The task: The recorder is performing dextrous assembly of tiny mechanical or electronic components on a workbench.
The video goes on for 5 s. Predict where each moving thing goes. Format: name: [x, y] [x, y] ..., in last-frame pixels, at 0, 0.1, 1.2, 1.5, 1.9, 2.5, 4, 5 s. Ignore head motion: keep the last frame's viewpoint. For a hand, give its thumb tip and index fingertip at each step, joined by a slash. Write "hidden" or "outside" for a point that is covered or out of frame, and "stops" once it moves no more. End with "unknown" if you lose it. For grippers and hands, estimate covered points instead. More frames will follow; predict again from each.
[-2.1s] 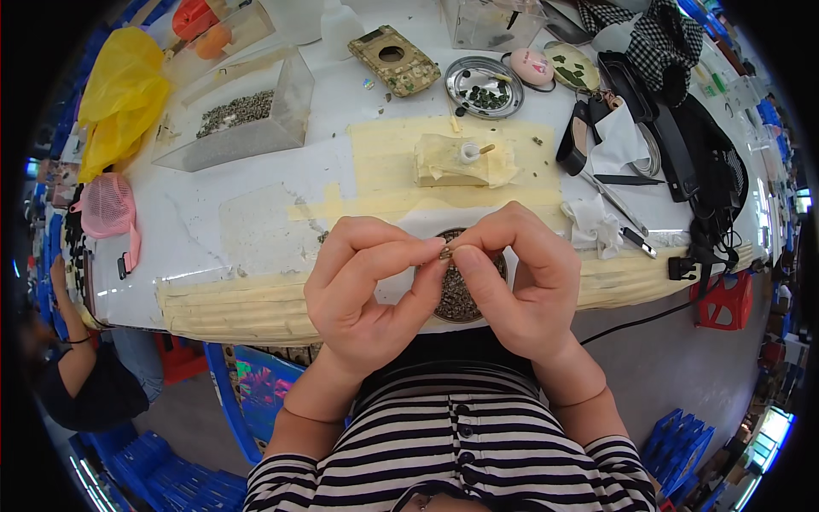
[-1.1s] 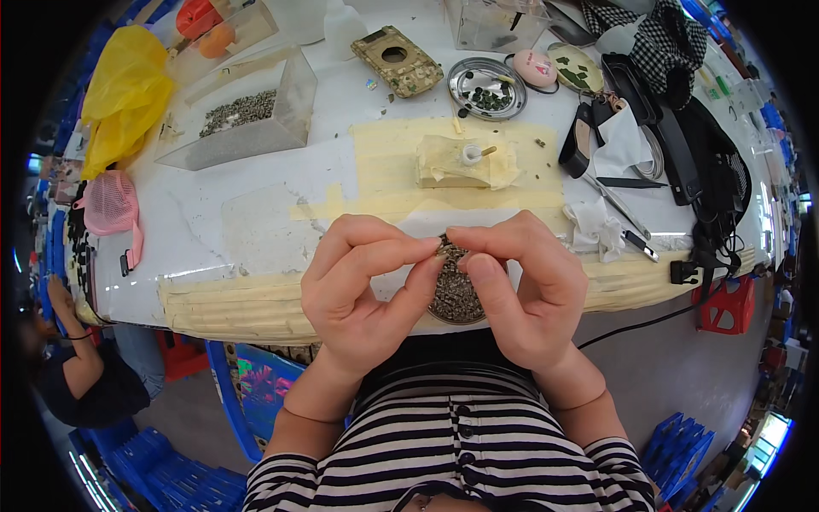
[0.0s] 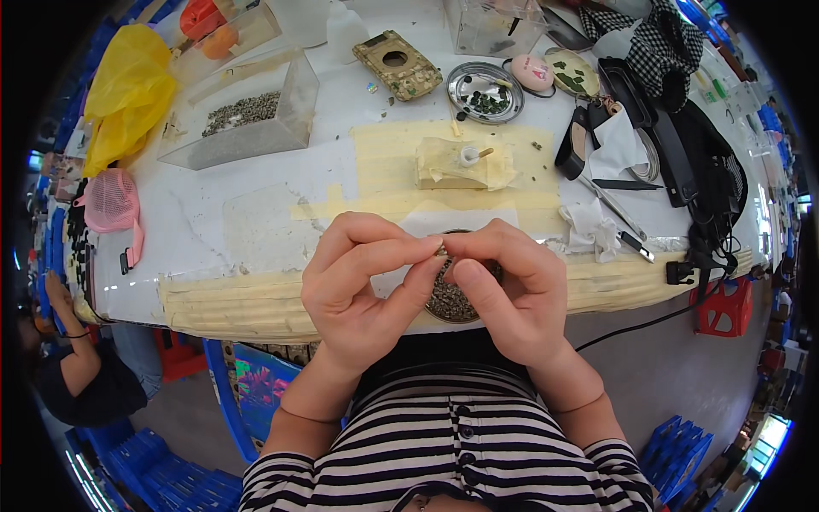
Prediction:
thin wooden glue applicator stick: [484, 152] [484, 152] [484, 152] [484, 152] [527, 179] [496, 218] [502, 212] [480, 143]
right hand: [453, 271]/[443, 245] [453, 271]/[441, 248] [494, 158]/[504, 143] [500, 159]/[513, 152] [525, 180]/[537, 175] [489, 214]/[503, 211] [498, 203]/[509, 210] [447, 260]/[446, 238]

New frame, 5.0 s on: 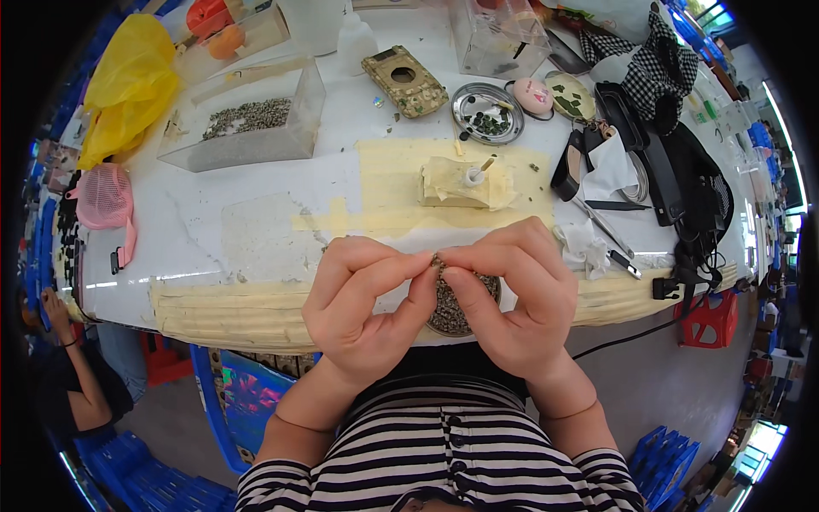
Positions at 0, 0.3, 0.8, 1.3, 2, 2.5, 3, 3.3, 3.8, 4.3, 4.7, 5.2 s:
tiny camouflage model part: [438, 261] [432, 257] [435, 259] [442, 263] [438, 263] [445, 265] [439, 265] [442, 264] [451, 269] [455, 272] stops
left hand: [427, 271]/[424, 253] [424, 269]/[417, 251] [426, 267]/[423, 250] [431, 273]/[429, 255] [428, 271]/[425, 253] [429, 272]/[427, 255] [429, 272]/[427, 252] [430, 273]/[428, 256] [440, 281]/[441, 258] [440, 282]/[444, 264] [433, 283]/[435, 269] [440, 283]/[444, 269]
right hand: [449, 275]/[451, 255] [447, 284]/[444, 253] [444, 285]/[449, 256] [437, 289]/[438, 265] [442, 286]/[445, 258] [449, 281]/[459, 261] [443, 297]/[448, 270] [445, 280]/[446, 256] [458, 268]/[464, 269] [463, 271]/[475, 270] [461, 272]/[471, 271] [458, 274]/[468, 273]

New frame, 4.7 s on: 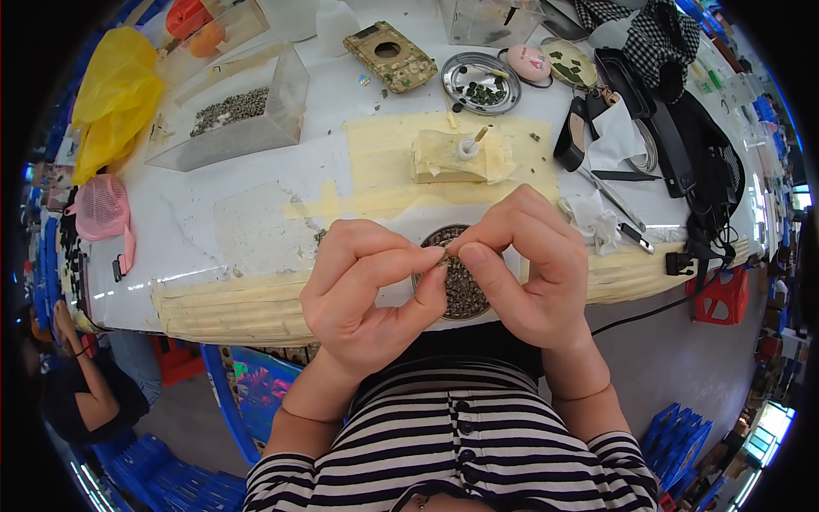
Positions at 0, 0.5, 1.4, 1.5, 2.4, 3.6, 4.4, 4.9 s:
tiny camouflage model part: [447, 257] [454, 257] [451, 253] [450, 252] [445, 251] hidden [435, 243] [431, 244]
thin wooden glue applicator stick: [480, 134] [480, 134] [480, 134] [480, 134] [480, 134] [493, 213] [487, 210] [485, 136]
right hand: [460, 252]/[470, 250] [457, 255]/[468, 253] [461, 250]/[468, 248] [467, 256]/[472, 250] [466, 250]/[465, 242] [484, 198]/[504, 203] [480, 194]/[500, 199] [498, 122]/[516, 126]

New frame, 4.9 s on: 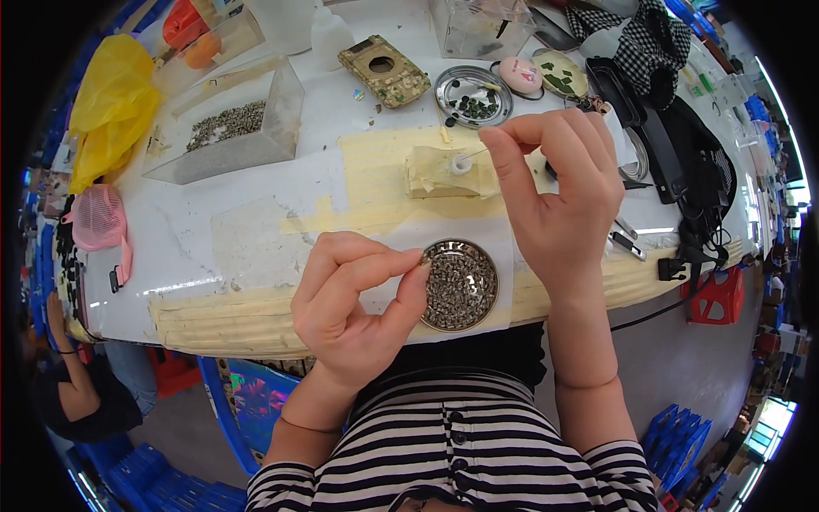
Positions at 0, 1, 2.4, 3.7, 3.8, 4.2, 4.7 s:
right hand: [489, 138]/[506, 142] [427, 286]/[425, 260] [425, 273]/[425, 240] [424, 291]/[429, 250] [421, 289]/[424, 252] [422, 299]/[416, 270] [427, 285]/[430, 252]

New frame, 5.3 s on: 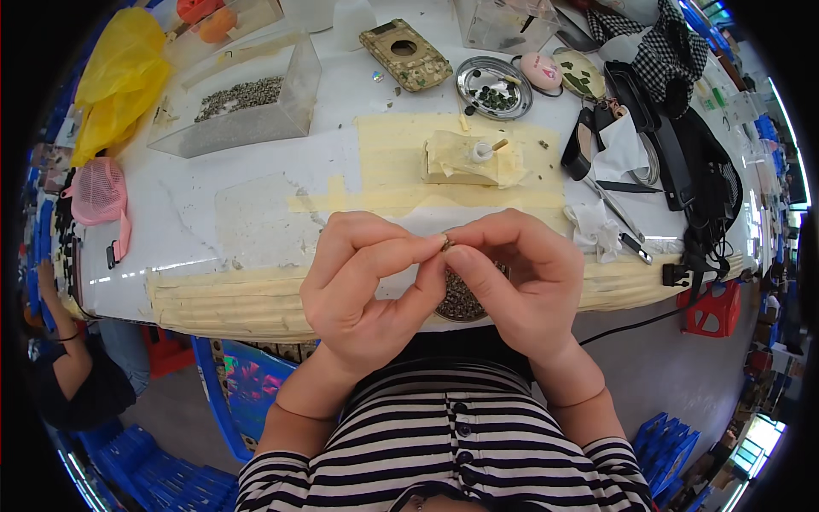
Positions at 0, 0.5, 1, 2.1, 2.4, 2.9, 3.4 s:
right hand: [448, 266]/[449, 235] [438, 269]/[433, 237] [447, 273]/[459, 250] [448, 267]/[454, 242] [441, 267]/[448, 241] [438, 270]/[447, 251] [445, 267]/[450, 241]

